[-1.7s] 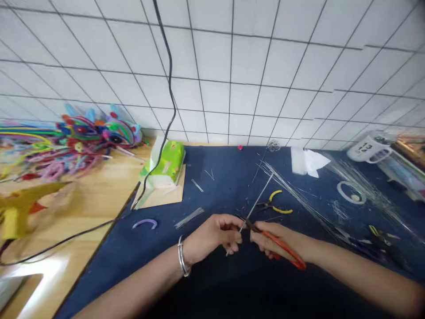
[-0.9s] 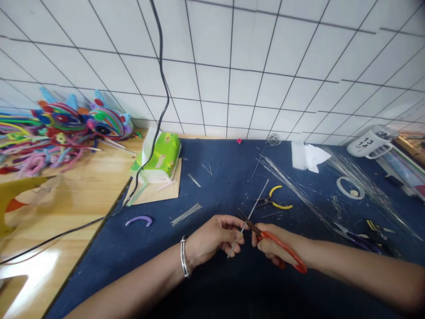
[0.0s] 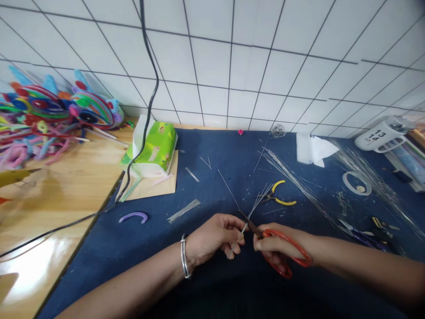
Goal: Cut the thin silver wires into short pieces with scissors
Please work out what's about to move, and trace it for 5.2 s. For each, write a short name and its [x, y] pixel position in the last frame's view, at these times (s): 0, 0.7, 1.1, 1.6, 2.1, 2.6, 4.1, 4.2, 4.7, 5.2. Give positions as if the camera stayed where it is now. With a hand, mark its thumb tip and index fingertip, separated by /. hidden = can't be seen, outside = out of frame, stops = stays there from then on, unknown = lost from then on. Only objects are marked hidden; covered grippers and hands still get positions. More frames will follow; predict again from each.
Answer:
red-handled scissors: [274, 243] [273, 244] [274, 244] [275, 248] [305, 244] [310, 248] stops
bunch of short silver wire pieces: hidden hidden hidden [245, 237] [199, 193] [191, 203] hidden hidden [180, 212] [180, 212]
left hand: [246, 239]/[251, 231] [245, 240]/[250, 233] [246, 242]/[252, 236] [247, 245]/[254, 238] [198, 201]/[206, 197] [185, 203]/[187, 206] [237, 181]/[231, 181] [237, 182]/[234, 180] [236, 190]/[236, 188] [239, 188]/[230, 188]
right hand: [260, 248]/[262, 253] [263, 252]/[259, 248] [258, 238]/[259, 248] [260, 247]/[263, 251] [304, 248]/[296, 229] unknown

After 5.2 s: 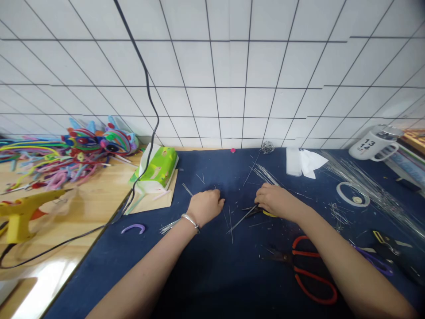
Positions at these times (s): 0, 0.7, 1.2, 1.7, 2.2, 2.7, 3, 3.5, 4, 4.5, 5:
bunch of thin silver wires: [242, 219] [242, 219] [242, 213] [235, 202] [246, 207] [250, 210] [245, 205] [207, 204] [205, 207] [200, 205] [213, 201]
left hand: [224, 199]/[217, 201] [220, 202]/[218, 204] [244, 213]/[245, 215] [240, 201]/[243, 204] [248, 212]/[248, 215] [252, 222]/[248, 223] [246, 215]/[243, 219] [213, 202]/[217, 205] [207, 200]/[212, 204] [200, 196]/[205, 201] [209, 203]/[212, 213]

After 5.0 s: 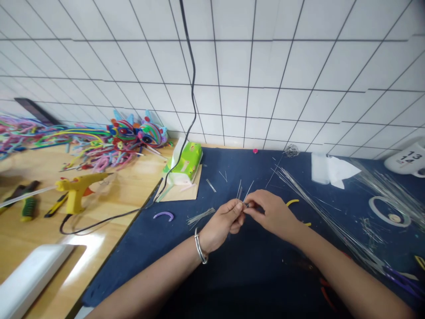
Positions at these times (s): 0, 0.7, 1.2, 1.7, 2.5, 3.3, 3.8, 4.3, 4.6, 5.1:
bunch of thin silver wires: [239, 200] [247, 208] [251, 208] [284, 174] [279, 185] [260, 211] [261, 212] [259, 204] stops
left hand: [241, 203]/[244, 213] [246, 212]/[250, 223] [245, 215]/[248, 227] [247, 209]/[252, 207] [252, 214]/[255, 213] [258, 226]/[260, 228] [258, 226]/[261, 231] [257, 223]/[259, 226] [256, 224]/[258, 227] [195, 219]/[196, 220]
right hand: [249, 209]/[247, 206] [247, 211]/[243, 210] [248, 213]/[245, 218] [290, 181]/[284, 180] [280, 186]/[275, 187] [263, 200]/[258, 201] [265, 196]/[261, 199] [259, 204]/[256, 206] [255, 206]/[253, 210] [256, 201]/[254, 205]

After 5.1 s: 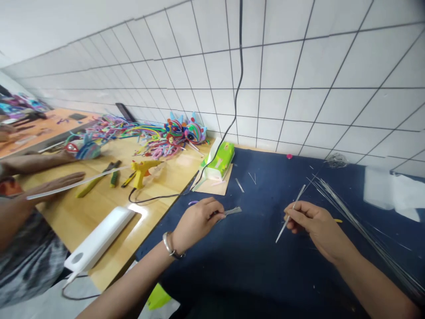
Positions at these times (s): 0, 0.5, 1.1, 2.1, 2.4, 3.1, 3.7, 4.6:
bunch of thin silver wires: [290, 214] [287, 216] [284, 220] [305, 209] [290, 217] [280, 219] [271, 211] [275, 227]
left hand: [225, 215]/[225, 216] [220, 219]/[219, 221] [236, 220]/[234, 224] [264, 213]/[282, 220] [256, 208]/[279, 214] [255, 210]/[275, 214] [236, 194]/[243, 191] [270, 237]/[273, 239]
right hand: [290, 210]/[287, 215] [286, 212]/[283, 217] [284, 217]/[280, 220] [303, 210]/[297, 210] [293, 219]/[287, 216] [285, 224]/[278, 223] [271, 212]/[266, 211] [275, 226]/[275, 232]

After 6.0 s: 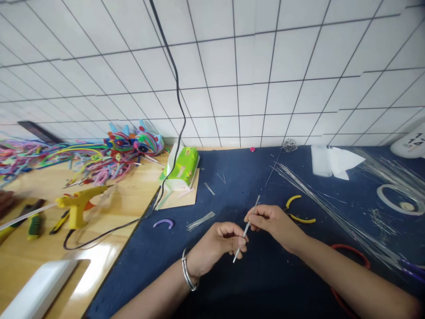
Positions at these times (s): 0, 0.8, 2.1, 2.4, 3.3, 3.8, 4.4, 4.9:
red-handled scissors: [345, 270] [345, 270] [345, 270] [345, 270] hidden hidden [297, 253] [262, 217]
bunch of thin silver wires: [246, 229] [248, 226] [248, 226] [247, 225] [236, 212] stops
left hand: [246, 240]/[247, 242] [247, 239]/[247, 238] [250, 239]/[248, 239] [248, 236]/[247, 238] [236, 222]/[240, 223] stops

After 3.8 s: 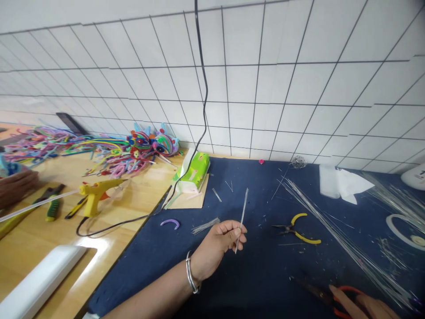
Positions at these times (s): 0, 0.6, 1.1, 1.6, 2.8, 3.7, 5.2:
red-handled scissors: hidden [302, 271] [270, 229] [260, 224] [274, 249] [289, 272] [284, 264]
bunch of thin silver wires: [242, 221] [243, 220] [243, 222] [247, 230] [248, 233] [256, 248] [254, 247]
left hand: [242, 228]/[246, 231] [242, 229]/[246, 230] [243, 232]/[245, 232] [247, 239]/[247, 240] [247, 242]/[247, 245] [254, 258]/[253, 261] [255, 254]/[253, 257]

